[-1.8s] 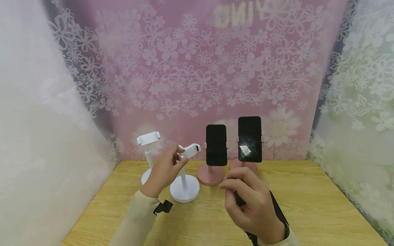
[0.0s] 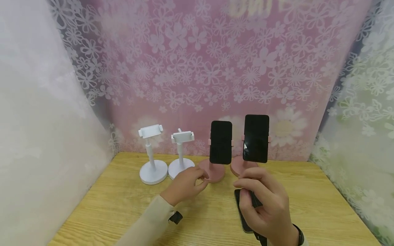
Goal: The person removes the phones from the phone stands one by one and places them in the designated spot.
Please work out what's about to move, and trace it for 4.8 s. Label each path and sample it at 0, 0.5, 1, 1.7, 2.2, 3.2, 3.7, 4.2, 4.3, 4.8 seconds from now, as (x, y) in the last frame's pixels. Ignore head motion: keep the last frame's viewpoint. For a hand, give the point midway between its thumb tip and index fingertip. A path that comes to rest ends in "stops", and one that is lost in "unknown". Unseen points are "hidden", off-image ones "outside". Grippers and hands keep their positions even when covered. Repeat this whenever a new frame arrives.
pink phone stand: (211, 165) (211, 165) (211, 165) (211, 163) (211, 172) (206, 191) (202, 203) (202, 202) (203, 202) (196, 201)
black smartphone: (221, 142) (221, 142) (221, 142) (223, 144) (225, 154) (221, 176) (218, 191) (218, 191) (218, 191) (214, 188)
left hand: (212, 179) (221, 181) (222, 181) (224, 188) (223, 202) unknown
right hand: (243, 186) (244, 184) (245, 183) (240, 183) (237, 183) (235, 183) (235, 184) (235, 178) (235, 176) (233, 181)

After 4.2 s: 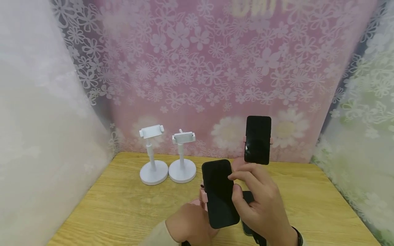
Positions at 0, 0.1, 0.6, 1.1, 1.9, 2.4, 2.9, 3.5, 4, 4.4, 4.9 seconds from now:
pink phone stand: (204, 204) (204, 204) (182, 189) (170, 179) (172, 180) (173, 184) (172, 184) (171, 185) (171, 186) (171, 185) (172, 188)
black smartphone: (220, 193) (220, 192) (205, 181) (192, 173) (186, 169) (188, 172) (186, 172) (186, 174) (186, 173) (184, 173) (186, 176)
left hand: (216, 226) (209, 216) (203, 185) (208, 202) (198, 197) (199, 196) (197, 196) stops
right hand: (237, 180) (237, 177) (235, 183) (235, 181) (226, 185) (225, 186) (225, 188) (225, 188) (226, 192) stops

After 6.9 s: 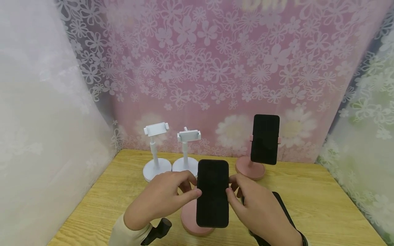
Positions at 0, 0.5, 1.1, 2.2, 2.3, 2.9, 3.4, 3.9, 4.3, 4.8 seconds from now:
right hand: (231, 189) (231, 192) (231, 190) (232, 192) (232, 192) (232, 193) (232, 193) (231, 188) (223, 169) (207, 165)

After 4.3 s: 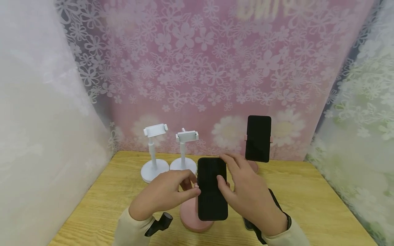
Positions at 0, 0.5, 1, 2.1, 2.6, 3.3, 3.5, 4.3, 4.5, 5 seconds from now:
right hand: (222, 166) (207, 163) (205, 169) (199, 167) (200, 168) (200, 167) (200, 167) (201, 168) stops

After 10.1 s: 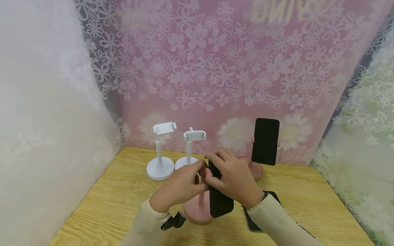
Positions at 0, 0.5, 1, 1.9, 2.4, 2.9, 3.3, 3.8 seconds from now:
black smartphone: (221, 187) (218, 190) (243, 197) (305, 213) (302, 213) (296, 213) (294, 213) (292, 215)
right hand: (210, 163) (206, 166) (241, 176) (293, 189) (288, 189) (282, 192) (281, 193) (274, 181)

